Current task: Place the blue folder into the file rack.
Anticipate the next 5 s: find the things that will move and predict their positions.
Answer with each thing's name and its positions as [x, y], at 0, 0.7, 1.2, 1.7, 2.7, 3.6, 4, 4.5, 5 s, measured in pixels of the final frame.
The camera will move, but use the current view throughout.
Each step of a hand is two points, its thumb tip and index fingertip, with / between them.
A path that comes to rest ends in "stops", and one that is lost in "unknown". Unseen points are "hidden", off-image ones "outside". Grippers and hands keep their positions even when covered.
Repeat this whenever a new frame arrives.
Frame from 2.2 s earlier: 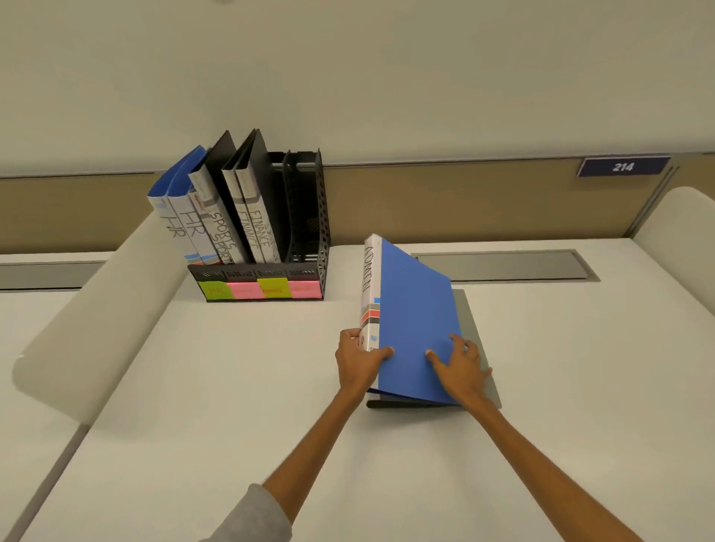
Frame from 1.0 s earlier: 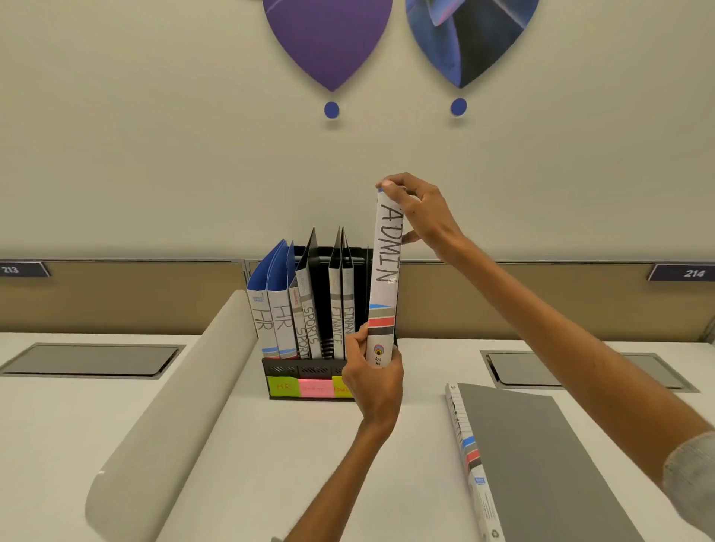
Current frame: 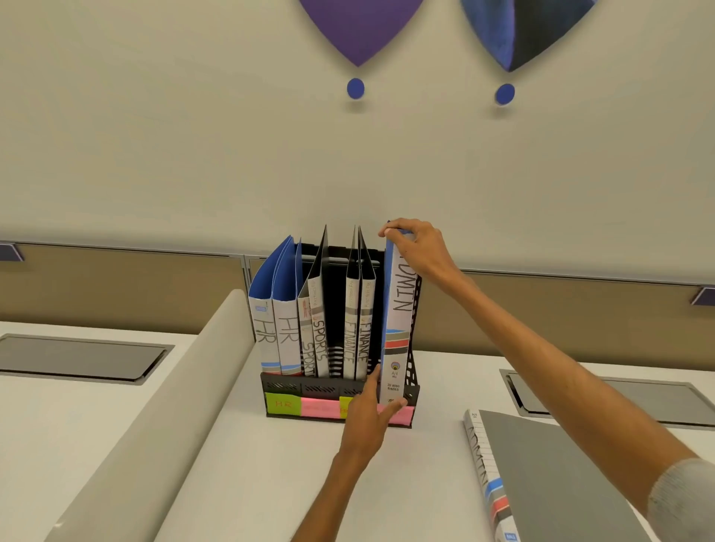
blue ADMIN folder: [398, 316] [398, 306] [398, 300] [400, 300] [401, 300] [402, 300] [394, 325] stops
left hand: [407, 399]/[382, 364] [402, 383]/[380, 358] [400, 378]/[377, 375] [386, 373]/[381, 363] [405, 379]/[377, 368] [406, 375]/[377, 379] [405, 374]/[378, 378] [404, 386]/[378, 374] [394, 423]/[385, 402]
right hand: [386, 230]/[378, 237] [397, 224]/[387, 248] [398, 233]/[388, 249] [398, 233]/[388, 246] [404, 241]/[392, 246] [410, 244]/[393, 239] [390, 299]/[379, 287] [402, 283]/[397, 268] [432, 318]/[419, 317]

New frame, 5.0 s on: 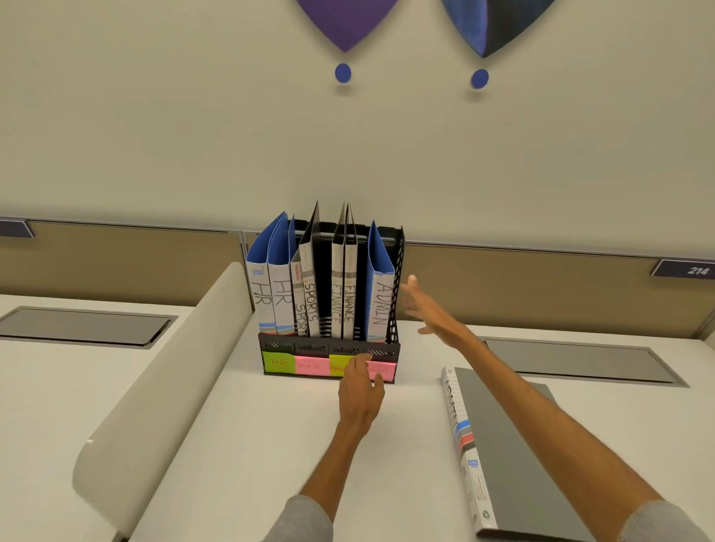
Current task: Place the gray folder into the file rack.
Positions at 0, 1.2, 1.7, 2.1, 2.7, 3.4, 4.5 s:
gray ADMIN folder: [508, 456] [513, 456] [514, 444] [508, 382] [461, 309] [415, 280] [405, 295]
left hand: [377, 375]/[370, 358] [511, 477]/[464, 461] [531, 476]/[487, 449] [537, 431]/[506, 398] [486, 377]/[464, 357] [425, 340]/[403, 316] [409, 368]/[372, 352]
right hand: [409, 279]/[400, 282] [559, 492]/[567, 462] [549, 483]/[556, 457] [535, 376]/[535, 352] [523, 224]/[505, 200] [434, 182]/[430, 190] [412, 228]/[402, 234]

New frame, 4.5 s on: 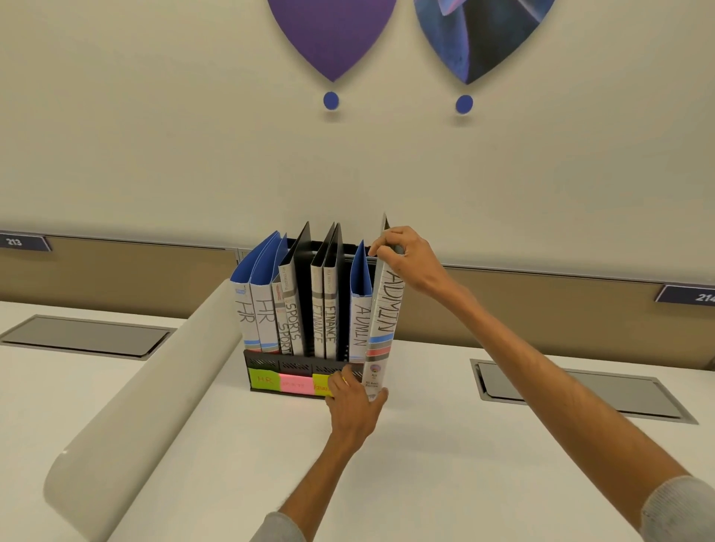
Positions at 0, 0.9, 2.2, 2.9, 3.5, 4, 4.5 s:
gray ADMIN folder: [384, 313] [385, 283] [379, 281] [386, 284] [379, 276] stops
left hand: [385, 387]/[350, 369] [383, 362]/[348, 342] [370, 355]/[345, 343] [388, 356]/[347, 346] [387, 350]/[347, 351] [377, 357]/[346, 348] [374, 355]/[347, 343]
right hand: [379, 250]/[370, 255] [380, 228]/[377, 231] [369, 227]/[364, 234] [383, 228]/[378, 236] [379, 226]/[375, 237] [385, 227]/[380, 236] [375, 229]/[369, 235]

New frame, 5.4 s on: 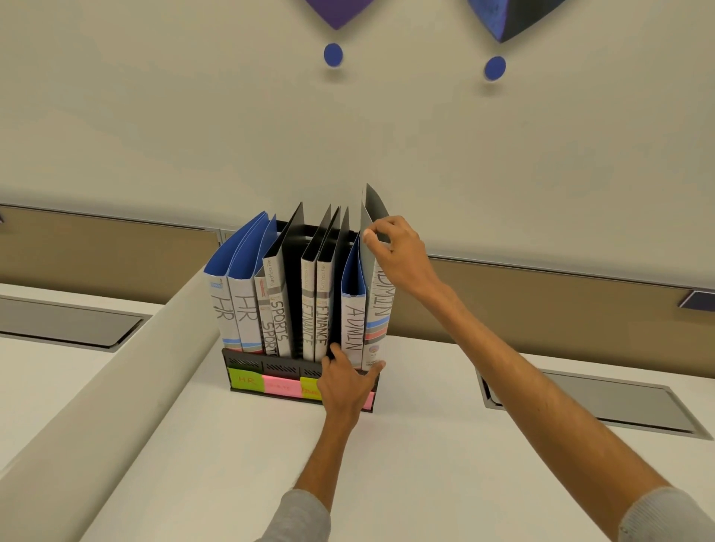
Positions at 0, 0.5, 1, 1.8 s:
gray ADMIN folder: [379, 285] [381, 287] [375, 288] [377, 311]
left hand: [383, 362]/[333, 348] [384, 374]/[339, 354] [379, 382]/[341, 357] [360, 384]/[335, 352]
right hand: [367, 233]/[363, 236] [370, 221]/[357, 239] [364, 222]/[349, 233] [382, 269]/[390, 244]

